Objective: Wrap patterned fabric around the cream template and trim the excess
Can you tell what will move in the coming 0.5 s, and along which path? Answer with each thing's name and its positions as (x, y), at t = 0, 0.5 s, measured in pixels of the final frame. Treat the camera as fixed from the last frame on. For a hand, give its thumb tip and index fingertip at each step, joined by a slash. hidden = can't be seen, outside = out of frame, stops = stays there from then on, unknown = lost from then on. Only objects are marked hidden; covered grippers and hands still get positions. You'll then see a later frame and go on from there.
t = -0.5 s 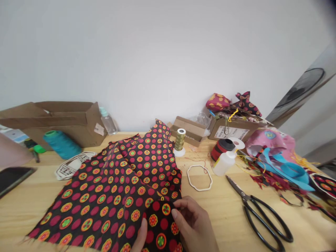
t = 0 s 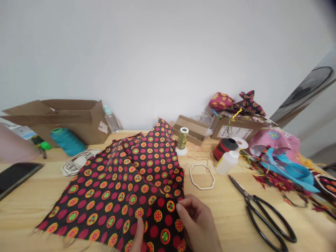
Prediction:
right hand: (177, 204)/(177, 210) (181, 201)/(176, 203)

